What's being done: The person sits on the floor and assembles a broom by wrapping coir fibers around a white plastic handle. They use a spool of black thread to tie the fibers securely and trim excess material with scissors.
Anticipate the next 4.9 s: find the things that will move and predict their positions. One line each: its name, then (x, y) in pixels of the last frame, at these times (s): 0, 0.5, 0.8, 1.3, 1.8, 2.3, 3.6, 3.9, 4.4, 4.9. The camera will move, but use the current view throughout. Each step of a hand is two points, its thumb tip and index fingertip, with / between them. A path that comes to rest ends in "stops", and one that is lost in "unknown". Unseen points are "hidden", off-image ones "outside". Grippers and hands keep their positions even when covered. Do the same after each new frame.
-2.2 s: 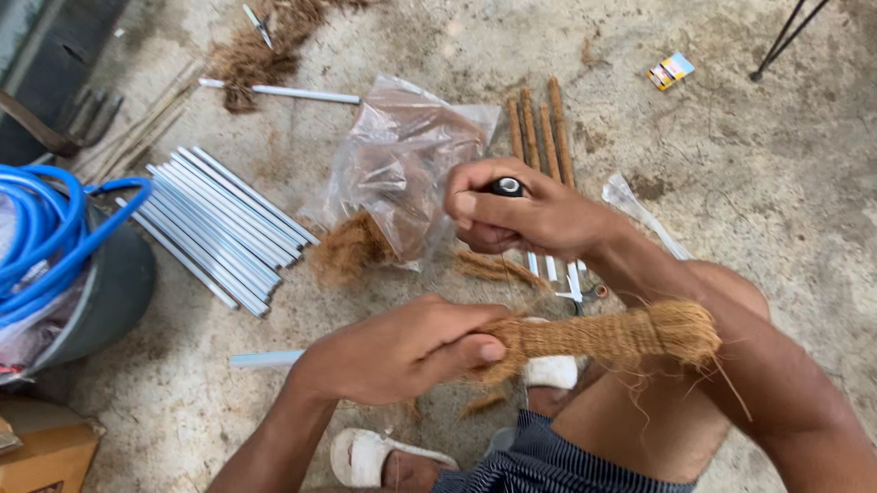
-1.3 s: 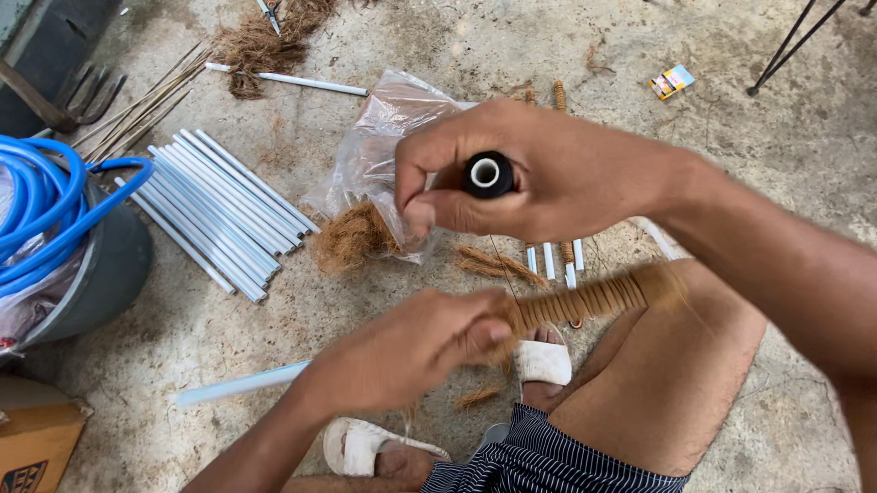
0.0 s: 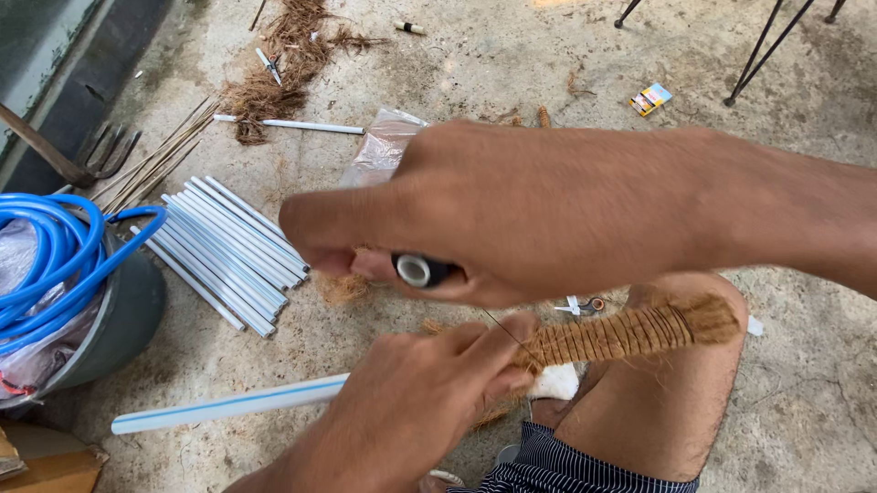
white handle wrapped with coir fibers: (473, 359) (485, 349) (440, 304) (376, 220) (363, 304) (437, 346) (397, 233) (408, 285) (435, 339) (420, 284)
spool of black thread: (422, 270) (460, 196) (453, 226) (497, 241) (474, 253) (441, 269) hidden hidden (438, 277) (440, 217)
left hand: (526, 386)/(524, 312) (496, 387)/(473, 319) (458, 314)/(441, 266) (374, 203)/(398, 185) (439, 275)/(422, 299) (490, 358)/(477, 305) (399, 226)/(424, 229) (440, 281)/(446, 293) (488, 345)/(466, 300) (438, 306)/(421, 276)
right hand: (417, 286)/(341, 257) (417, 224)/(393, 215) (414, 254)/(404, 240) (455, 232)/(448, 246) (445, 268)/(421, 242) (417, 281)/(361, 255) (412, 248)/(429, 251) (400, 268)/(390, 244) (410, 325)/(391, 272) (388, 239)/(403, 238)

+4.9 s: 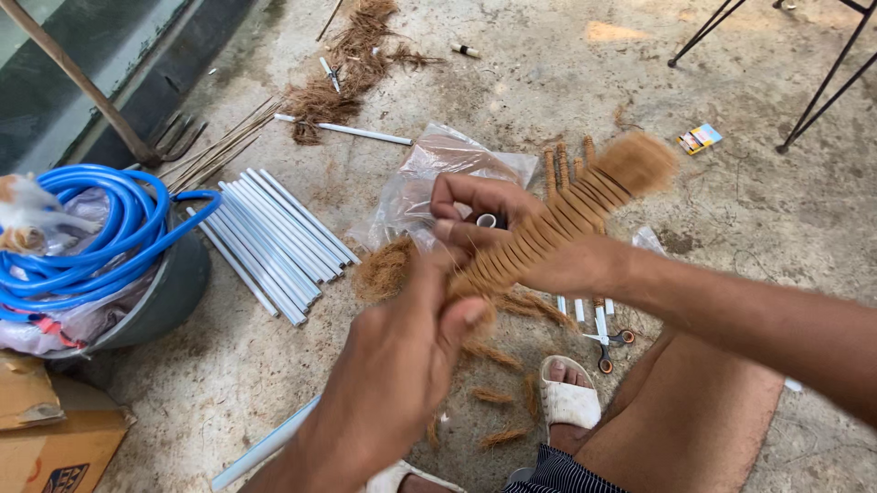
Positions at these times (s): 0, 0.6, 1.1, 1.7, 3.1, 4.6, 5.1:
white handle wrapped with coir fibers: (463, 285) (421, 233) (460, 262) (473, 247) (534, 381) (530, 267) (564, 280)
spool of black thread: (489, 223) (503, 230) (494, 265) (511, 233) (488, 308) (604, 256) (660, 260)
left hand: (480, 307)/(463, 278) (412, 199)/(435, 199) (468, 252)/(478, 268) (475, 254)/(473, 286) (532, 405)/(509, 349) (507, 299)/(487, 281) (504, 278)/(514, 282)
right hand: (439, 239)/(451, 240) (473, 214)/(483, 196) (476, 255)/(466, 239) (497, 258)/(460, 228) (458, 353)/(461, 316) (563, 242)/(565, 230) (624, 240)/(634, 244)

